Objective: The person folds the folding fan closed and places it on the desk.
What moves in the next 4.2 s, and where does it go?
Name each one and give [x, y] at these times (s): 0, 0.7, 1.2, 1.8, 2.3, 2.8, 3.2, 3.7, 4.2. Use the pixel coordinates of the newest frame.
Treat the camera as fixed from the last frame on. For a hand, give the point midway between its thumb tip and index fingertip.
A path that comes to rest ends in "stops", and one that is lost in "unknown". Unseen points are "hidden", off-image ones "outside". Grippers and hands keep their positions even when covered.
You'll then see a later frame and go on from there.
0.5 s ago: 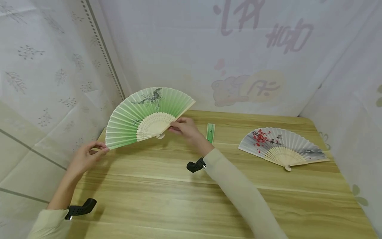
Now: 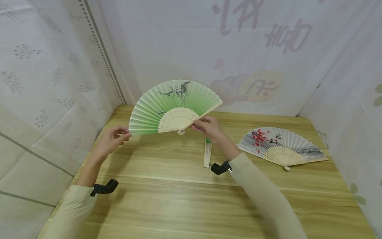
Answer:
green folding fan: [175, 107] [210, 106] [219, 108] [215, 107] [213, 108] [212, 109] stops
left hand: [124, 134] [155, 124] [164, 121] [160, 117] [159, 119] [159, 117] [160, 116] [158, 115] [160, 113]
right hand: [189, 121] [221, 127] [231, 131] [226, 130] [224, 131] [223, 131] [221, 130] [219, 128] [217, 129]

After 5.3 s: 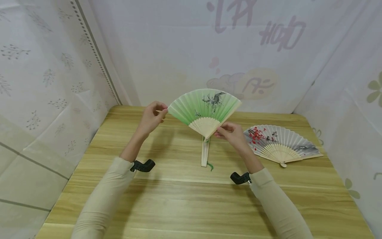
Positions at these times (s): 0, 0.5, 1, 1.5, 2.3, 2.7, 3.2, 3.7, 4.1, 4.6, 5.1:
green folding fan: [205, 113] [204, 113] [202, 114] [203, 115] [202, 117] [202, 118] [202, 120] stops
left hand: [162, 109] [161, 109] [164, 108] [166, 106] [171, 105] [174, 103] [178, 103] [182, 101] stops
right hand: [212, 128] [211, 128] [209, 129] [208, 129] [206, 130] [206, 131] [204, 132] stops

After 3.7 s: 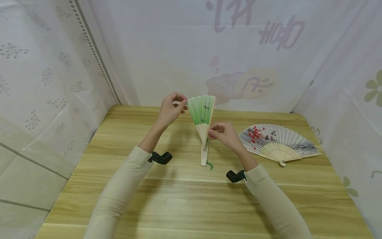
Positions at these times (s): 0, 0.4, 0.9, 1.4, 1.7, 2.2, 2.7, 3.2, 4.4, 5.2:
left hand: [182, 101] [183, 100] [183, 100] [184, 101] [184, 101] [183, 101] [183, 100] [184, 100] [187, 100] [196, 116]

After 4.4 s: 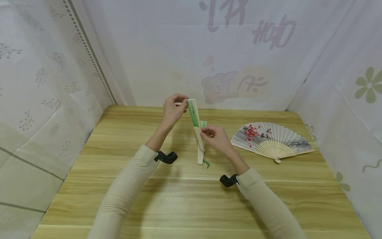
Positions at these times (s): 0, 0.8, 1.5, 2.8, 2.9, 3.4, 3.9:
green folding fan: [196, 125] [201, 124] [198, 129] [184, 137] [183, 138] [178, 139] [177, 140]
left hand: [183, 99] [192, 115] [190, 132] [175, 140] [174, 141] [170, 143] [168, 144]
right hand: [195, 133] [198, 130] [196, 135] [182, 143] [180, 144] [176, 145] [175, 146]

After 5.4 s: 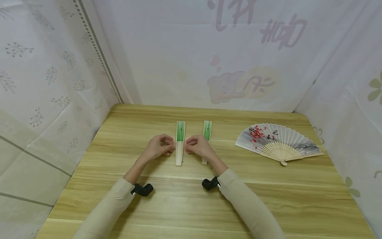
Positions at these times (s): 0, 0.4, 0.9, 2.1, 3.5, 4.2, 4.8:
left hand: [168, 144] [170, 142] [179, 140] [206, 137] [233, 142] [233, 145] [231, 146]
right hand: [180, 146] [186, 143] [197, 139] [222, 138] [260, 142] [273, 149] [285, 150]

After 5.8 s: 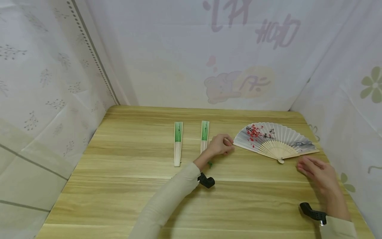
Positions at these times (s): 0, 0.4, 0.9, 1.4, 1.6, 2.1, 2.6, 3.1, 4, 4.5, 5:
white and grey folding fan with red blossoms: [275, 141] [275, 140] [276, 141] [276, 141] [275, 140] [275, 141] [276, 141] [275, 140] [277, 141] [275, 137] [262, 126]
left hand: [230, 147] [230, 146] [231, 146] [231, 146] [231, 145] [231, 143] [231, 143] [231, 143] [231, 145] [228, 139] [215, 126]
right hand: [300, 161] [297, 162] [294, 159] [293, 157] [291, 156] [291, 155] [288, 155] [287, 153] [290, 153] [288, 151] [275, 145]

